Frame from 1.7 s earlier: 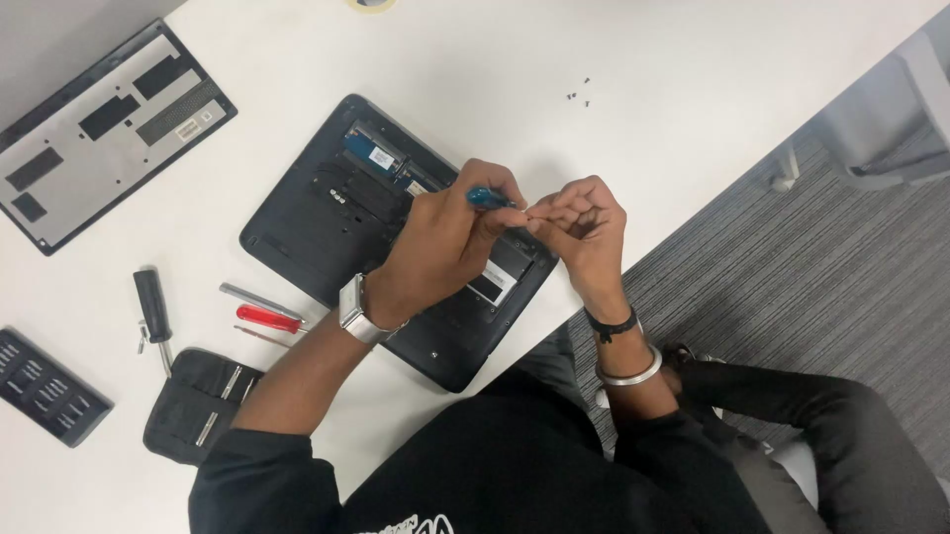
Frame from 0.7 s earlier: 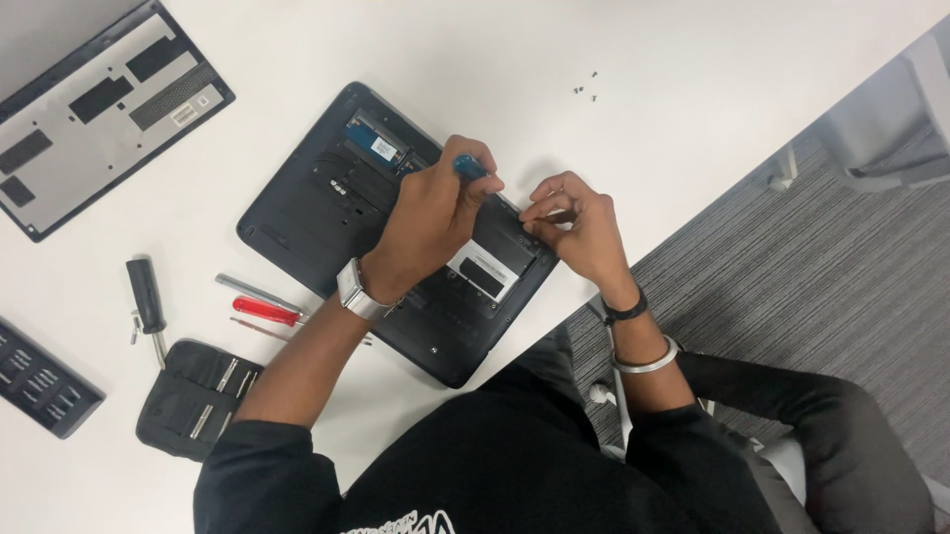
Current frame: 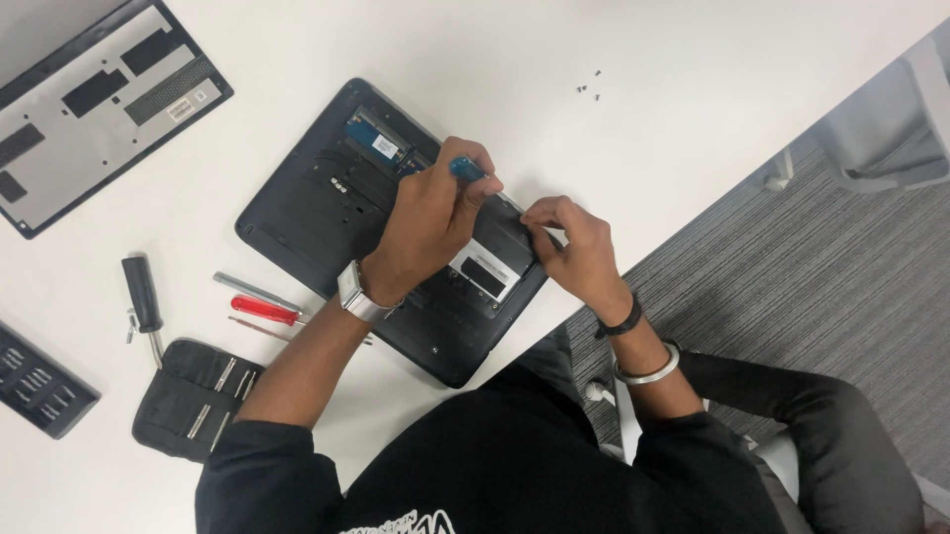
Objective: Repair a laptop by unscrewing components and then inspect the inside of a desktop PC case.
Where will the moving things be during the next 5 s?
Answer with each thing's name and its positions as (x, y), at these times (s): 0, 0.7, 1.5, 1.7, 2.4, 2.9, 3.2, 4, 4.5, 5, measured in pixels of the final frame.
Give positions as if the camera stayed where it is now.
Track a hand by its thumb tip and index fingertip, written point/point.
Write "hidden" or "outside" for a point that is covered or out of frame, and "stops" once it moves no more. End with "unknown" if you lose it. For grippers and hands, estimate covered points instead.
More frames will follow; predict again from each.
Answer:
blue-handled screwdriver: (466, 172) (465, 175) (461, 173) (462, 174) (506, 184) (511, 185) (526, 188) (534, 169) (535, 166) (536, 158)
tiny dark screw: hidden hidden hidden (557, 220) (559, 196) (565, 186) (578, 209) (563, 248) stops
left hand: (498, 182)/(483, 168) (496, 185)/(484, 169) (492, 184)/(481, 169) (492, 178)/(484, 180) (553, 196)/(552, 200) (557, 191)/(557, 190) (571, 211)/(566, 209) (581, 163)/(573, 185) (581, 164)/(573, 187) (577, 147)/(578, 184)
right hand: (530, 227)/(535, 215) (533, 229)/(545, 210) (540, 222)/(541, 212) (562, 213)/(571, 199) (551, 199)/(575, 198) (565, 189)/(574, 186) (580, 217)/(586, 207) (567, 252)/(567, 244) (574, 253)/(572, 242) (566, 245)/(572, 241)

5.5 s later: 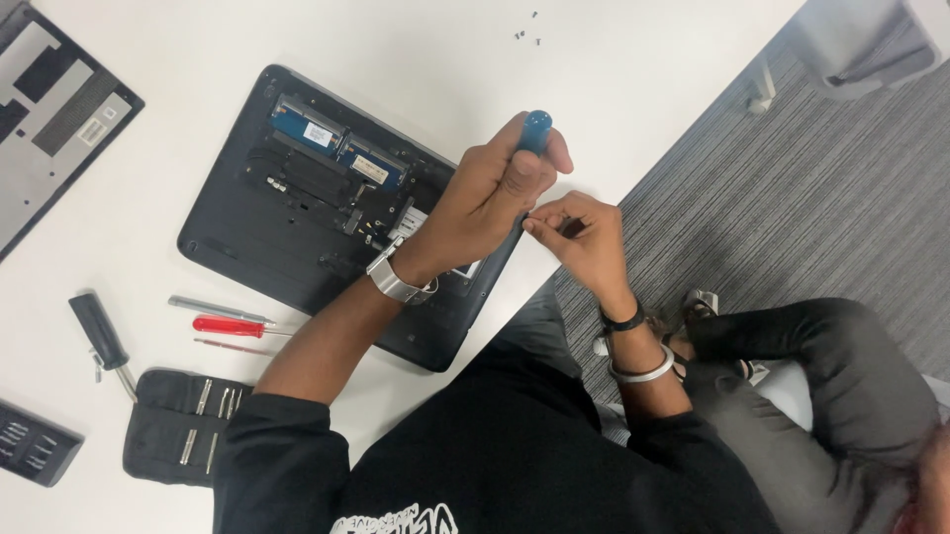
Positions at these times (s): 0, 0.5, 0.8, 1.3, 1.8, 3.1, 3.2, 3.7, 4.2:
blue-handled screwdriver: (531, 142) (558, 171) (466, 124) (477, 129) (488, 142) (549, 194) (553, 200) stops
left hand: (532, 161)/(560, 169) (561, 191)/(574, 199) (464, 133)/(496, 138) (479, 141)/(509, 144) (487, 156)/(521, 161) (563, 216)/(558, 190) (566, 219)/(569, 197) (563, 226)/(565, 207) (565, 228)/(560, 212)
right hand: (526, 222)/(532, 216) (603, 195)/(596, 173) (528, 228)/(517, 214) (527, 226)/(524, 217) (534, 225)/(534, 199) (530, 219)/(530, 205) (527, 219)/(529, 211) (526, 221)/(535, 211) (527, 221)/(538, 217)

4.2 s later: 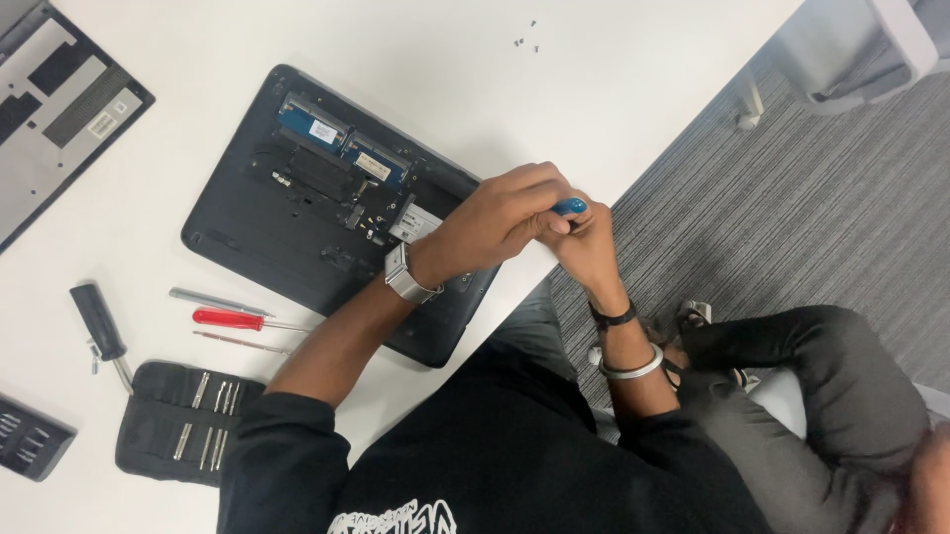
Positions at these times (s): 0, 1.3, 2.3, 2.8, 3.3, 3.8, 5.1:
blue-handled screwdriver: (564, 208) (549, 198) outside (37, 300) (106, 306) (111, 317) (111, 317)
silver precision screwdriver: (221, 301) (221, 301) (221, 301) (221, 301) (232, 282) (217, 261) hidden
left hand: (571, 230)/(565, 214) (557, 218)/(556, 211) (8, 275)/outside (95, 279)/(53, 272) (187, 290)/(191, 282) (156, 262)/(163, 265) (525, 182)/(528, 165)
right hand: (531, 224)/(542, 221) (537, 225)/(542, 215) (518, 215)/(517, 205) (517, 210)/(517, 202) (528, 197)/(530, 192) (568, 170)/(563, 177) (515, 189)/(514, 183)

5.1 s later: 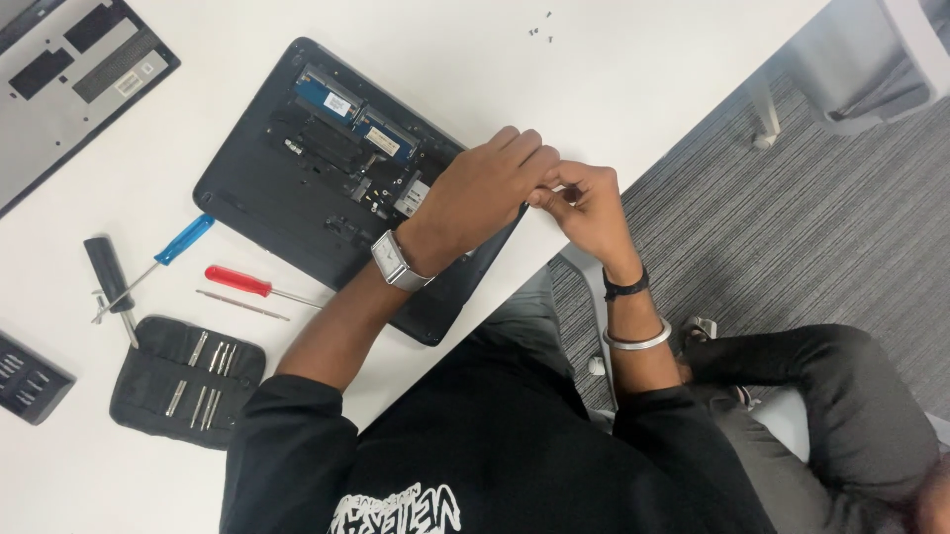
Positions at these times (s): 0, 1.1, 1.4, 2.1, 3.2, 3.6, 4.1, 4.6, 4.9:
silver precision screwdriver: hidden (549, 186) (553, 189) (551, 193) (552, 198) (551, 195) (550, 194) (568, 182) (609, 168)
left hand: (538, 183)/(542, 165) (545, 193)/(550, 191) (559, 209)/(547, 189) (543, 201)/(556, 189) (534, 199)/(556, 192) (544, 198)/(551, 193) (542, 200)/(549, 192) (496, 171)/(511, 133) (505, 253)/(509, 206)
right hand: (528, 191)/(527, 184) (548, 189)/(547, 177) (529, 200)/(569, 192) (534, 215)/(555, 176) (542, 201)/(551, 188) (530, 210)/(551, 178) (529, 200)/(559, 187) (563, 175)/(576, 166) (641, 149)/(648, 143)

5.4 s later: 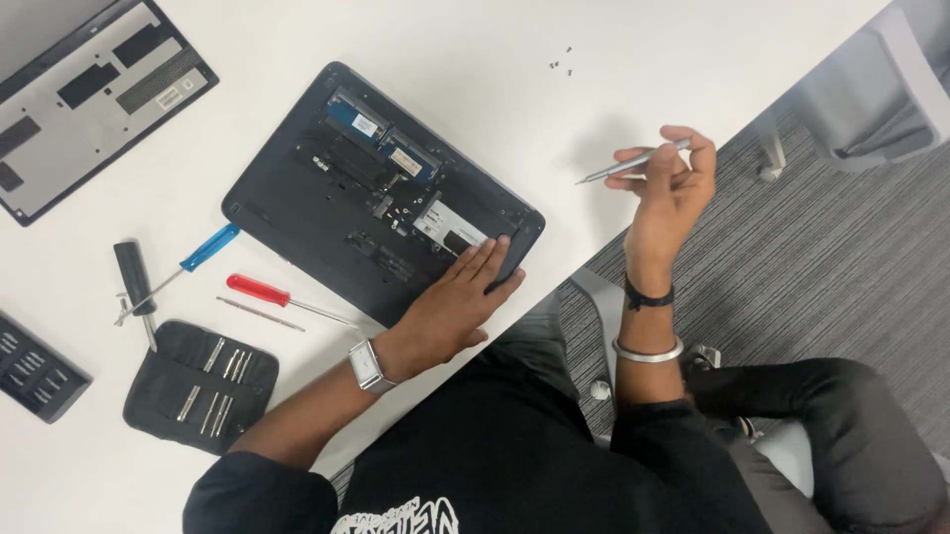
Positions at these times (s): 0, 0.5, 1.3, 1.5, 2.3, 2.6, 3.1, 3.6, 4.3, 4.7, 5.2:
silver precision screwdriver: (632, 163) (615, 28) (609, 47) (616, 42) (589, 26) (592, 27) (588, 101) (565, 206) (561, 212) (554, 221) (541, 233)
black laptop: (386, 209) (391, 185) (389, 177) stops
tiny dark screw: (568, 73) (568, 73) (568, 73) (568, 73) (547, 53) (547, 55) (530, 132) (513, 232) (514, 237) (511, 239) hidden
left hand: (484, 341)/(520, 272) (515, 294)/(537, 222) (516, 293)/(531, 218) (504, 267)/(506, 200) (476, 286)/(496, 214) (475, 287)/(494, 215) (468, 245)/(470, 188) (487, 245)/(489, 215) (505, 249)/(509, 230) (503, 246)/(508, 227) (493, 223)/(500, 208)
right hand: (663, 142)/(660, 132) outside (630, 19)/(632, 16) (639, 13)/(642, 7) outside outside (626, 69)/(626, 66) (588, 183)/(587, 179) (575, 192)/(574, 188) (565, 205)/(570, 199) (528, 228)/(543, 220)

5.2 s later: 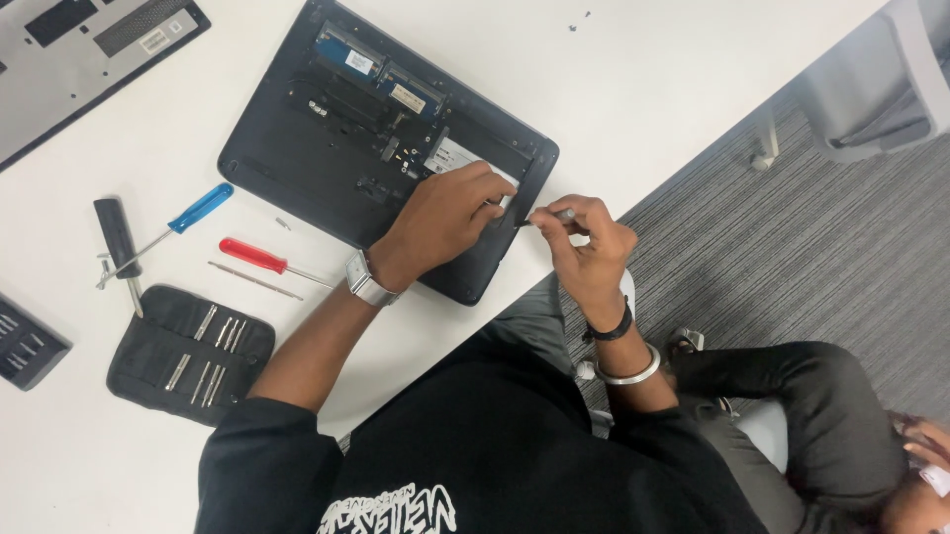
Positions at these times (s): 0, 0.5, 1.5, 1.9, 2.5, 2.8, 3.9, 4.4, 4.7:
blue-handled screwdriver: (169, 230) (169, 230) (169, 230) (169, 230) (169, 230) (169, 230) (169, 230) (140, 248) (111, 195)
silver precision screwdriver: (552, 220) (550, 220) (543, 173) (438, 249) (333, 307) (337, 301) (320, 301) stops
red-handled screwdriver: (285, 267) (285, 267) (285, 267) (285, 267) (230, 258) (262, 238) (203, 228) (115, 307) (175, 289)
left hand: (500, 208)/(509, 192) (517, 221)/(519, 212) (531, 198)/(526, 199) (430, 270)/(435, 257) (310, 319)/(301, 346) (326, 306)/(304, 331) (258, 274)/(261, 265) (173, 322)/(177, 340) (211, 308)/(221, 332)
right hand: (538, 214)/(554, 206) (528, 217)/(548, 210) (569, 176)/(563, 154) (422, 101)/(418, 97) (237, 266)/(229, 240) (241, 241)/(250, 219) (319, 251)/(321, 228) (169, 247)/(142, 230) (137, 202)/(137, 191)

